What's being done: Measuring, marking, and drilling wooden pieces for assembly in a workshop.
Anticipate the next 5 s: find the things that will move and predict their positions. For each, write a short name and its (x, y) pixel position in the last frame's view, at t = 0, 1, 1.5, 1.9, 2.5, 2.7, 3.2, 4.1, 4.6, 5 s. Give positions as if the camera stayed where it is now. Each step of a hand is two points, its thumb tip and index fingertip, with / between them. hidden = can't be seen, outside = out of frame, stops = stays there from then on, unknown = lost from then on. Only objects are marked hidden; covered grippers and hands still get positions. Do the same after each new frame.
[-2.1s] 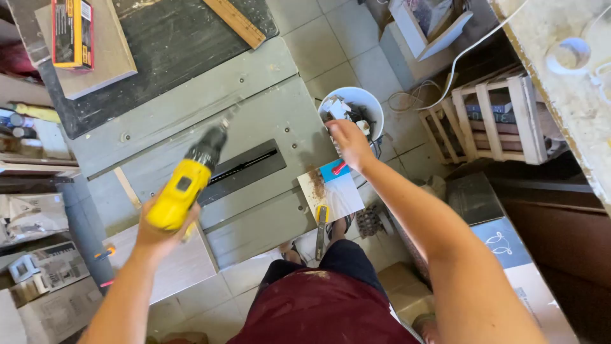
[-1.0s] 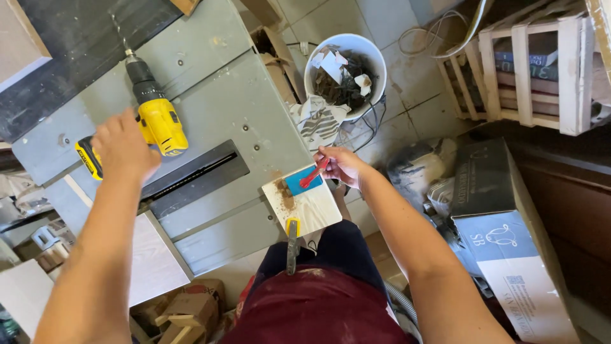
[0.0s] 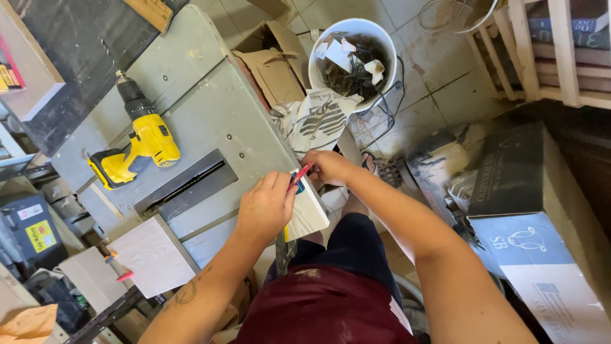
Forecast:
red C-clamp: (302, 174) (302, 170) (306, 168) (304, 169) (299, 168) (302, 167) (299, 166) (317, 150) (321, 139) (302, 149)
left hand: (295, 190)/(288, 181) (301, 182)/(286, 186) (302, 182)/(288, 187) (303, 183)/(287, 188) (302, 183)/(285, 191) (303, 181)/(287, 189) (299, 177)/(285, 187) (312, 168)/(299, 170) (310, 160)/(303, 158) (301, 172)/(287, 174)
right hand: (308, 181)/(302, 169) (301, 166)/(303, 167) (297, 164)/(302, 172) (298, 162)/(297, 166) (297, 173)/(291, 161) (290, 176)/(290, 158) (306, 164)/(306, 160) (322, 161)/(316, 162) (318, 158)/(318, 155) (306, 154)/(306, 145)

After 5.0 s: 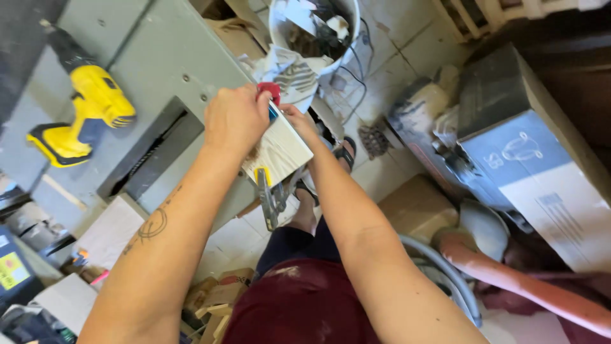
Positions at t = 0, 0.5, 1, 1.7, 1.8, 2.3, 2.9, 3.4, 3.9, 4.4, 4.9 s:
red C-clamp: (269, 92) (261, 85) (238, 60) (279, 67) (284, 68) (311, 73) (157, 146) (158, 157) stops
blue drilling jig: (272, 114) (272, 114) (257, 125) (344, 101) (339, 116) (321, 136) (214, 81) stops
left hand: (267, 95)/(252, 105) (258, 88)/(250, 106) (237, 60)/(231, 76) (246, 65)/(251, 69) (250, 63)/(255, 68) (293, 50)/(299, 61) (159, 173)/(164, 178) (181, 190)/(173, 188) (232, 194)/(232, 141) (255, 147)/(214, 102) (260, 155)/(231, 125)
right hand: (279, 113)/(277, 104) (286, 116)/(289, 102) (263, 134)/(259, 104) (350, 114)/(360, 84) (348, 128)/(354, 96) (328, 149)/(331, 116) (217, 94)/(212, 60) (245, 147)/(235, 129) (269, 108)/(271, 87) (272, 139)/(278, 121) (275, 139)/(280, 123)

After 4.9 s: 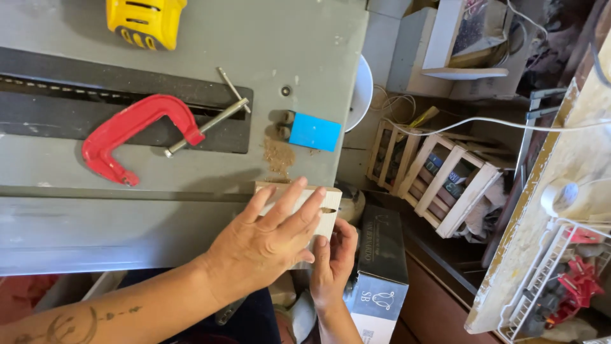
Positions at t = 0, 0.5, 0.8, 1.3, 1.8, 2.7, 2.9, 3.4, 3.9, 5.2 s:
blue drilling jig: (314, 132) (314, 132) (314, 132) (314, 132) (314, 132) (314, 132) (311, 134) (317, 212) (315, 206) (307, 198)
left hand: (312, 255)/(317, 210) (326, 252)/(327, 208) (327, 246)/(323, 214) (326, 244)/(317, 216) (295, 222)/(291, 226) (296, 175)/(318, 132) (292, 150)/(310, 124) (307, 228)/(324, 203) (305, 221)/(322, 196) (296, 217)/(309, 188)
right hand: (325, 240)/(333, 223) (323, 239)/(330, 218) (322, 237)/(330, 219) (323, 244)/(333, 214) (323, 239)/(337, 211) (321, 235)/(336, 206) (318, 239)/(335, 211) (316, 239)/(335, 211) (317, 245)/(338, 219) (302, 254)/(336, 230)

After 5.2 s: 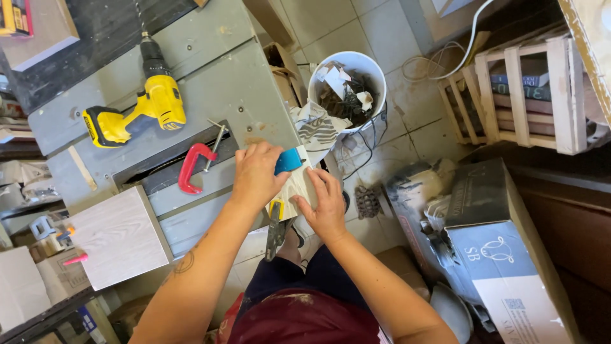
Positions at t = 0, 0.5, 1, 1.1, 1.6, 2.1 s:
left hand: (286, 175)/(282, 152) (288, 175)/(283, 150) (246, 221)/(264, 249) (242, 235)/(285, 251) (121, 329)/(146, 306) (118, 327)/(127, 320)
right hand: (295, 196)/(308, 169) (296, 196)/(309, 169) (264, 269)/(257, 262) outside/(196, 319) (209, 270)/(192, 248) (136, 306)/(127, 296)

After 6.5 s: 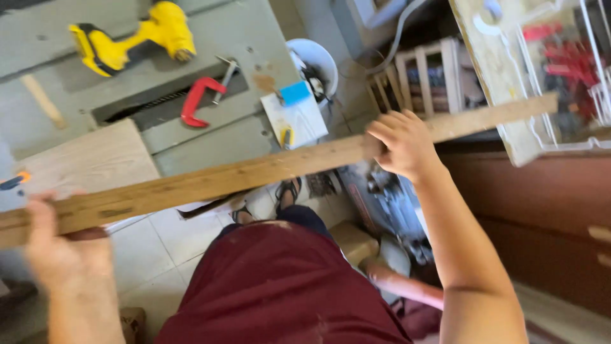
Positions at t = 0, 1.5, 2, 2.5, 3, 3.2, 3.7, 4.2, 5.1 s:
long wooden ruler: (267, 170) (227, 185) (252, 156) (252, 136) (254, 132) (253, 131) (255, 131) (263, 129) (241, 135)
left hand: (36, 199)/(44, 199) (150, 236)/(143, 203) (177, 209)/(165, 177) (191, 178)/(180, 153) (191, 173)/(178, 150) (191, 172)/(178, 148) (190, 171)/(178, 147) (281, 113)/(270, 87) (292, 103)/(289, 85)
right hand: (384, 145)/(371, 131) (323, 134)/(315, 131) (339, 114)/(337, 119) (335, 101)/(340, 108) (321, 104)/(322, 104) (321, 103)/(324, 104) (322, 102)/(324, 103) (322, 103)/(326, 98) (322, 102)/(326, 97)

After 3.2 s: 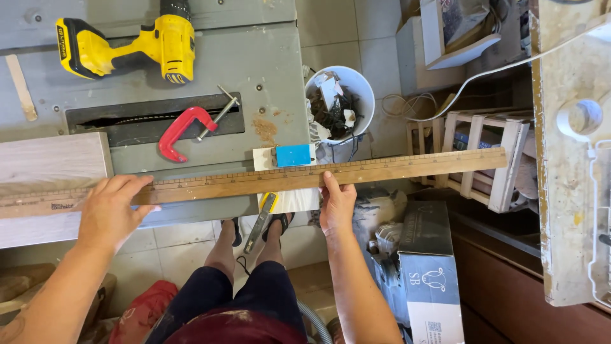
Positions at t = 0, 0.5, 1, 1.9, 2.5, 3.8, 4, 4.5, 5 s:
long wooden ruler: (239, 183) (240, 184) (250, 184) (221, 187) (218, 188) (259, 183) (252, 185) (259, 162) outside
left hand: (155, 209)/(150, 181) (156, 208)/(150, 178) (267, 184)/(264, 150) (288, 171)/(292, 148) (288, 171)/(292, 147) (282, 183)/(274, 145) (244, 207)/(237, 169) (145, 241)/(132, 215) outside
right hand: (327, 174)/(332, 173) (327, 174)/(332, 173) (327, 175)/(336, 168) (328, 174)/(337, 166) (327, 173)/(337, 166) (341, 170)/(340, 167) (344, 176)/(341, 177) (305, 209)/(297, 181) (265, 248)/(265, 256)

